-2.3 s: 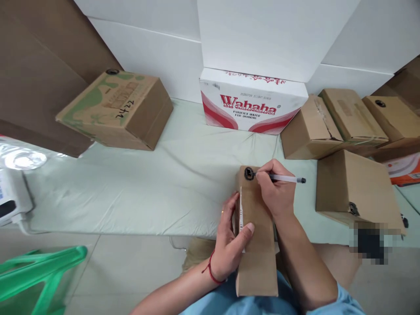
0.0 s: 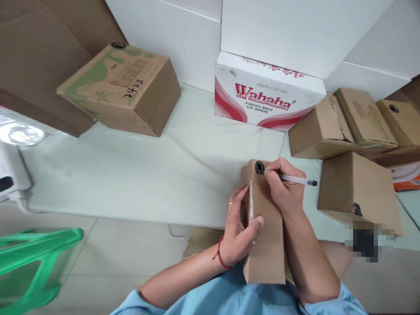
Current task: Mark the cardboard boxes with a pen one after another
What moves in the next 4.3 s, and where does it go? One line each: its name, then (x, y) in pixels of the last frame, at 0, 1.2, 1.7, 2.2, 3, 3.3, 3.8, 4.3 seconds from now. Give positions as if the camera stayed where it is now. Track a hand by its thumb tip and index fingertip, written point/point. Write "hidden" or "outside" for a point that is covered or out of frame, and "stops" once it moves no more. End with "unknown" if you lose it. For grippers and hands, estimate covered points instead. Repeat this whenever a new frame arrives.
narrow brown cardboard box with white label: (264, 220) (279, 217) (278, 220) (280, 219) (276, 232) (276, 232) (284, 228) (349, 249)
marker pen with black ends: (291, 178) (290, 192) stops
black smartphone: (365, 242) (365, 242) (356, 260) (348, 278) (285, 195) (295, 199) (326, 216) (402, 252)
left hand: (261, 217)/(251, 187) (264, 213)/(252, 185) (264, 212)/(253, 185) (264, 211)/(253, 184) (223, 226)/(233, 234) (236, 230)/(239, 224) (255, 244)/(244, 216) (314, 258)/(296, 234)

